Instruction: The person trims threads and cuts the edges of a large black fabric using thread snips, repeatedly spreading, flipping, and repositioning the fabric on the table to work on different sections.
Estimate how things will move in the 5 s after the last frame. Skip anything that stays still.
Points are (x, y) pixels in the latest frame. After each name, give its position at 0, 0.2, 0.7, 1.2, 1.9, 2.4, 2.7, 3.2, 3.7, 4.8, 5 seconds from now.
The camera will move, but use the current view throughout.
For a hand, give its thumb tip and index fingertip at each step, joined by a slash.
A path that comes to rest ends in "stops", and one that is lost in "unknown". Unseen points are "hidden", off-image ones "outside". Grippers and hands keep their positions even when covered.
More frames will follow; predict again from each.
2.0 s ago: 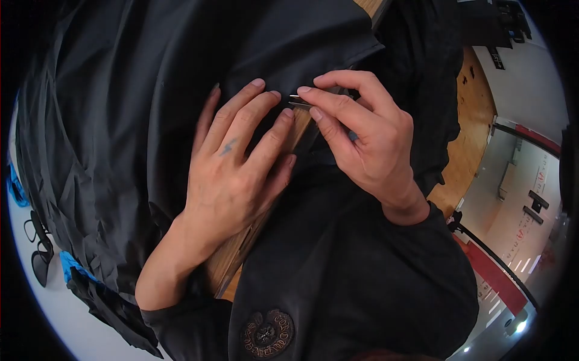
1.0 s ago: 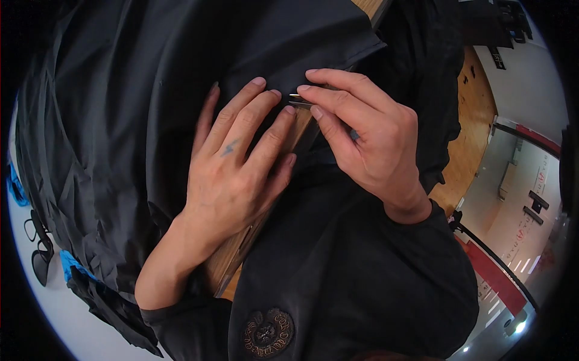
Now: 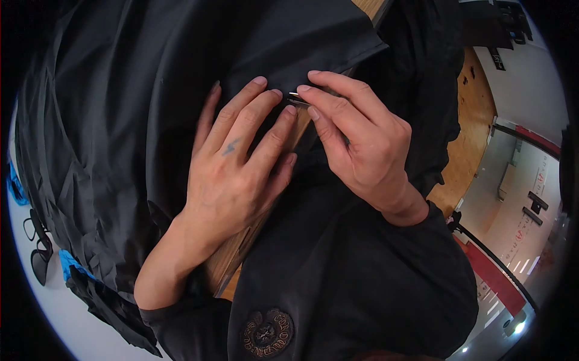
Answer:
large black fabric: hidden (150, 99) (147, 99) (132, 99) (119, 98) (122, 99) (116, 97) (116, 96) (119, 96) (122, 83) (125, 83)
thread snips with yellow and green handles: (306, 101) (306, 102) (292, 100) (357, 67) (298, 87) (296, 85) (347, 58) (317, 79) (311, 80) (336, 67) (325, 63)
right hand: (319, 104)/(309, 88) (316, 104)/(310, 88) (312, 108)/(300, 91) (355, 63)/(351, 42) (315, 90)/(303, 74) (314, 90)/(302, 75) (342, 57)/(334, 42) (333, 83)/(323, 68) (327, 86)/(317, 71) (349, 74)/(341, 58) (341, 71)/(334, 58)

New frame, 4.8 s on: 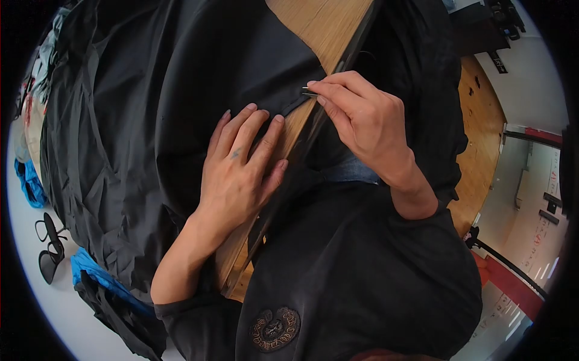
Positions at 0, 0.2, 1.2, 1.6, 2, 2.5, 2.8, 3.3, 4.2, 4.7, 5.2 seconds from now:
large black fabric: (156, 108) (158, 108) (161, 102) (162, 101) (163, 100) (138, 106) (135, 112) (138, 113) (142, 116) (144, 116) hidden
thread snips with yellow and green handles: (315, 94) (306, 91) (332, 87) (328, 82) (319, 80) (286, 84) (282, 80) (295, 96) (293, 99) stops
left hand: (273, 160)/(284, 119) (275, 161)/(284, 120) (277, 161)/(282, 120) (275, 161)/(286, 119) (275, 161)/(286, 119) (274, 161)/(267, 118) (277, 162)/(280, 117) (275, 161)/(279, 111) stops
right hand: (326, 98)/(318, 86) (320, 96)/(313, 87) (340, 90)/(334, 78) (336, 86)/(331, 74) (330, 87)/(324, 74) (293, 88)/(284, 75) (280, 79)/(271, 65) (305, 98)/(296, 84) (305, 100)/(296, 89) (302, 103)/(293, 91) (299, 104)/(291, 91)

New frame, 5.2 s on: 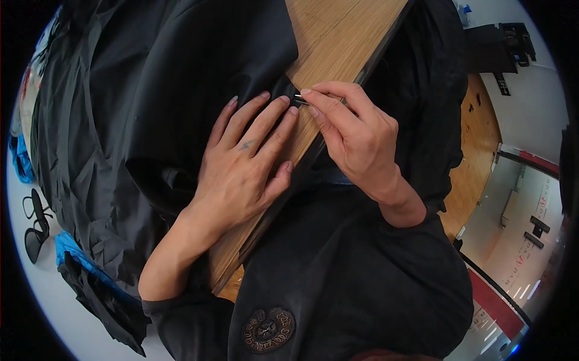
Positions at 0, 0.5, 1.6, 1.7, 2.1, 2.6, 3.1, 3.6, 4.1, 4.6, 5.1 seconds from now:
large black fabric: hidden hidden (144, 104) (144, 104) (146, 103) (148, 101) (151, 100) (154, 99) (137, 95) (94, 144) (91, 115)
thread snips with yellow and green handles: (308, 101) (303, 102) (308, 99) (309, 99) (310, 110) (313, 107) (307, 96) (313, 101) (348, 106) (373, 124) (298, 70)
right hand: (316, 107)/(311, 92) (314, 109)/(308, 94) (319, 105)/(311, 89) (320, 104)/(312, 89) (320, 114)/(313, 99) (322, 111)/(316, 97) (315, 102)/(309, 88) (321, 108)/(315, 93) (319, 112)/(335, 72) (358, 107)/(353, 81) (295, 72)/(300, 67)

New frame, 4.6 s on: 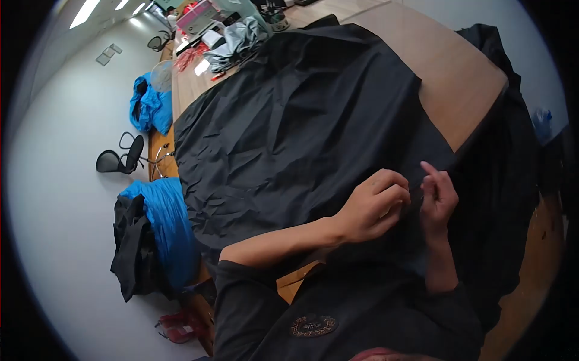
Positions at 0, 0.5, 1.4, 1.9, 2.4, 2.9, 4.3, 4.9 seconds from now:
large black fabric: (303, 140) (300, 128) (331, 135) (345, 95) (342, 85) (315, 154) (280, 137) (247, 156)
thread snips with yellow and green handles: (429, 188) (401, 156) hidden hidden hidden hidden (298, 175) (253, 204)
left hand: (396, 209)/(405, 201) (310, 256)/(293, 229) (229, 265)/(219, 258) (322, 161)/(328, 153) (345, 178)/(345, 167) (312, 264)/(298, 239) (234, 196)/(238, 193) (239, 203)/(248, 203)
right hand: (423, 177)/(423, 164) (400, 157)/(402, 154) (501, 62)/(506, 58) (430, 117)/(429, 100) (457, 90)/(461, 79) (456, 83)/(457, 71) (281, 166)/(275, 157) (251, 199)/(237, 198)

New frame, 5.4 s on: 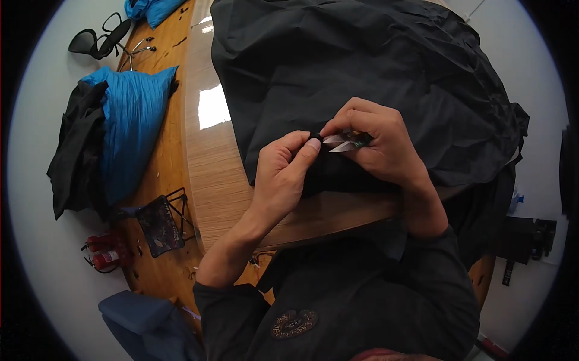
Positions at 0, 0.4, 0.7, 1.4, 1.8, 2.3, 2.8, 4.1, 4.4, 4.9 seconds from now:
large black fabric: (362, 81) (364, 90) (367, 90) (369, 88) (371, 89) (374, 85) (380, 83) (382, 167) (387, 171) (378, 167)
thread snips with yellow and green handles: (348, 142) (346, 149) (341, 159) (360, 134) (346, 143) (367, 128) (388, 169) (360, 247) (362, 271) (365, 256)
left hand: (317, 141)/(324, 152) (323, 147)/(326, 150) (326, 160)/(332, 145) (317, 141)/(318, 144) (321, 143)/(320, 142) (319, 139)/(320, 135) (321, 131)/(314, 133) (333, 230)/(356, 216) (338, 227)/(359, 212) (337, 228)/(354, 212)
right hand: (341, 140)/(329, 131) (342, 141)/(335, 134) (337, 150)/(345, 141) (339, 139)/(341, 137) (333, 144)/(336, 137) (345, 136)/(348, 133) (370, 165)/(371, 166) (349, 247)/(349, 240) (351, 260)/(363, 258) (355, 247)/(365, 251)

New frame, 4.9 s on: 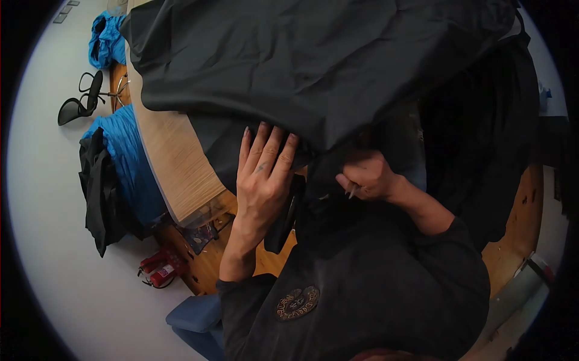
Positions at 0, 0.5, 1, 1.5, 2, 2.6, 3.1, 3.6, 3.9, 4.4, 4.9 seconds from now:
large black fabric: (312, 68) (293, 72) (291, 54) (306, 54) (302, 72) (303, 74) stops
thread snips with yellow and green handles: (354, 188) (468, 125) (455, 21) (405, 88) (350, 122) (351, 123) (340, 122) (339, 123) (340, 124) (336, 123) (346, 120)
left hand: (291, 158)/(295, 130) (251, 175)/(257, 157) (260, 138)/(270, 114) (293, 143)/(316, 127) (299, 149)/(319, 129) (302, 150)/(320, 131) (314, 147)/(323, 133) (314, 148)/(322, 132) (313, 148)/(322, 133) (311, 150)/(322, 133) (305, 147)/(326, 130)
right hand: (336, 178)/(353, 180) (453, 110)/(458, 93) (436, 20)/(433, 9) (399, 93)/(394, 65) (353, 127)/(341, 111) (352, 130)/(342, 111) (349, 127)/(342, 111) (344, 128)/(343, 112) (345, 128)/(344, 114) (344, 127)/(342, 115) (351, 123)/(350, 108)

